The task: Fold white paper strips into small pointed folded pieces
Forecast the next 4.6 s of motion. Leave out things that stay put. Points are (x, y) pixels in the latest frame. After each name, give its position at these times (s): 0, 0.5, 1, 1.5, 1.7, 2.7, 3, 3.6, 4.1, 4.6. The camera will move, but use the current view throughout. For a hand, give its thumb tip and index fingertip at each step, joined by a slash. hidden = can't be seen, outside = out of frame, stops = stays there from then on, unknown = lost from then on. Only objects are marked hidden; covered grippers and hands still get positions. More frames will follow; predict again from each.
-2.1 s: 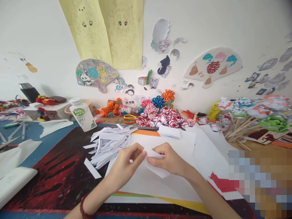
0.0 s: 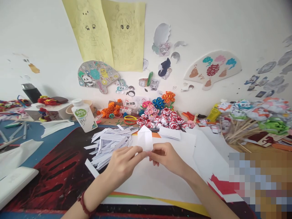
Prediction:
small folded white paper: (145, 140) (146, 139) (147, 141) (147, 141) (147, 139) (148, 138) (148, 138) (149, 140) (150, 141) (152, 141)
left hand: (137, 154)/(147, 154) (139, 151)/(144, 151) (139, 150)/(140, 152) (140, 151)/(142, 155) (140, 151)/(141, 154) (143, 147)/(142, 153) (143, 146)/(142, 153) (143, 148)/(141, 158) (143, 148)/(142, 157) (147, 150)/(144, 161)
right hand: (147, 153)/(151, 161) (146, 155)/(146, 156) (145, 155)/(144, 159) (147, 153)/(146, 156) (146, 153)/(144, 155) (147, 150)/(146, 155) (146, 149)/(145, 156) (146, 150)/(144, 154) (146, 151)/(144, 156) (148, 151)/(148, 156)

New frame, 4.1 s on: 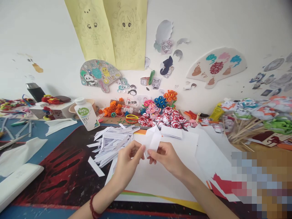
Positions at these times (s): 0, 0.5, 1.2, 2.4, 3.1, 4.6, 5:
small folded white paper: (152, 140) (154, 139) (154, 139) (150, 138) (149, 138) (150, 163) (151, 165)
left hand: (145, 147)/(144, 155) (149, 149)/(146, 160) (150, 151)/(147, 162) (146, 147)/(140, 157) (146, 148)/(140, 158) (144, 152)/(148, 144) (140, 154)/(146, 150)
right hand: (148, 150)/(146, 154) (150, 149)/(150, 154) (151, 149)/(151, 154) (150, 148)/(152, 158) (150, 147)/(153, 159) (150, 147)/(146, 150) (149, 147)/(145, 150)

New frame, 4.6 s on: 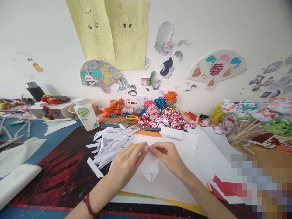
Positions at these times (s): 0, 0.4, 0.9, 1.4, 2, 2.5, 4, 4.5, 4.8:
small folded white paper: (150, 164) (151, 166) (151, 170) (153, 171) (154, 168) (153, 170) (153, 171) (152, 165) (153, 165)
left hand: (144, 153)/(148, 145) (140, 155)/(146, 151) (143, 162)/(148, 154) (143, 163)/(149, 155) (147, 148)/(145, 156) (148, 151)/(147, 154) (147, 149)/(146, 154) (146, 148)/(145, 152) (147, 150)/(145, 155)
right hand: (150, 148)/(146, 151) (149, 148)/(145, 151) (149, 149)/(146, 153) (149, 150)/(147, 154) (151, 151)/(150, 155) (149, 154)/(147, 160) stops

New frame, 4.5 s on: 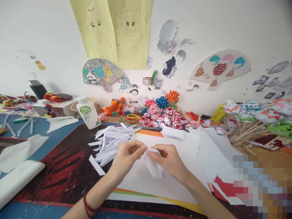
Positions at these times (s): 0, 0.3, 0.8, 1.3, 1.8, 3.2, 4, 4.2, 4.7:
small folded white paper: (154, 164) (155, 164) (157, 164) (158, 163) (158, 162) (158, 169) (150, 161) (151, 156) (148, 160)
left hand: (148, 147)/(147, 151) (149, 149)/(147, 154) (149, 148)/(147, 157) (148, 151)/(146, 161) (150, 152)/(146, 163) (148, 154)/(142, 161) (146, 146)/(145, 151) (147, 148)/(146, 154) (146, 158)/(144, 156)
right hand: (149, 153)/(147, 157) (150, 153)/(147, 157) (150, 152)/(148, 158) (151, 152)/(150, 158) (152, 151)/(151, 157) (151, 151)/(151, 155) (152, 147)/(150, 152) (154, 145)/(154, 150) (152, 150)/(153, 153)

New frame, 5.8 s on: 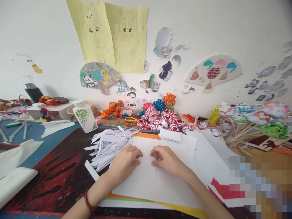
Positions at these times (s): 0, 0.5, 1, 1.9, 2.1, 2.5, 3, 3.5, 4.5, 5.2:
left hand: (138, 160)/(142, 159) (138, 159)/(141, 160) (136, 157)/(140, 162) (141, 164)/(142, 165) (141, 164)/(142, 164) (141, 165)/(141, 166) (140, 164)/(142, 164) (141, 165)/(141, 166) (142, 166)/(145, 163) (138, 162)/(140, 164)
right hand: (155, 164)/(152, 158) (155, 161)/(153, 159) (156, 161)/(153, 159) (155, 159)/(150, 161) (154, 159)/(151, 161) (154, 159)/(151, 163) (154, 159)/(151, 162) (153, 160)/(151, 162) (160, 165)/(152, 164) (160, 163)/(153, 166)

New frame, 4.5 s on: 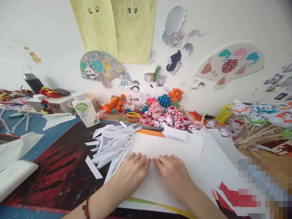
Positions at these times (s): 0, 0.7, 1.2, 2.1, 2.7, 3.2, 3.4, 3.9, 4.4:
small folded white paper: (151, 165) (151, 164) (151, 166) (151, 153) (154, 154) (152, 166) (151, 168) (151, 164) (150, 163)
left hand: (144, 166)/(148, 163) (141, 161)/(142, 164) (142, 159)/(143, 162) (152, 164)/(144, 170) (149, 165)/(142, 174) (143, 165)/(141, 168) (142, 164)/(143, 165) (142, 159)/(145, 162) (143, 160)/(145, 163)
right hand: (164, 165)/(155, 164) (164, 163)/(156, 166) (158, 162)/(156, 165) (153, 161)/(154, 166) (166, 145)/(166, 149) (159, 165)/(162, 167) (159, 167)/(160, 166) (158, 162)/(157, 163) (158, 159)/(152, 160)

